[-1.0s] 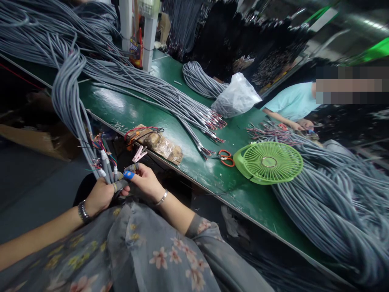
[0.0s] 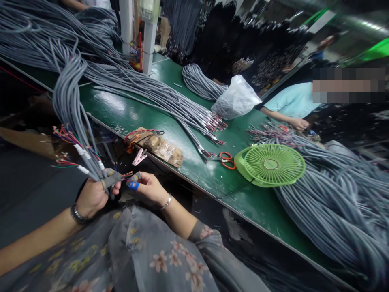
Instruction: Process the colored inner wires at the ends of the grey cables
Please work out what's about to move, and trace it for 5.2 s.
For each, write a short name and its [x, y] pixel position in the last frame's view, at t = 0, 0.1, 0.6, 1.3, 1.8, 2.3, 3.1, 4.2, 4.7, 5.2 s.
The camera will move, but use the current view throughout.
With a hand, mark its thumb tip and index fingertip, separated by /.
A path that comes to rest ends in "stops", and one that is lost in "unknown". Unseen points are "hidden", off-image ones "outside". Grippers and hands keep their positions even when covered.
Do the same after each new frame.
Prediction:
bundle of grey cables with colored wire ends: [75, 123] [75, 121] [78, 121] [77, 120] [75, 119] [77, 121] [76, 118] stops
left hand: [126, 179]/[115, 180] [127, 178]/[116, 179] [134, 178]/[125, 178] [134, 178]/[125, 179] [137, 176]/[126, 179] [138, 177]/[128, 180] [136, 175]/[125, 176] [134, 177]/[123, 180] [135, 177]/[127, 176] [135, 179]/[124, 180]
right hand: [126, 187]/[130, 185] [137, 170]/[136, 176] [139, 147]/[133, 161] [144, 142]/[135, 158] [141, 148]/[136, 162] [142, 143]/[134, 155] [141, 141]/[131, 154] [142, 147]/[135, 160] [140, 142]/[133, 154] [138, 147]/[133, 157]

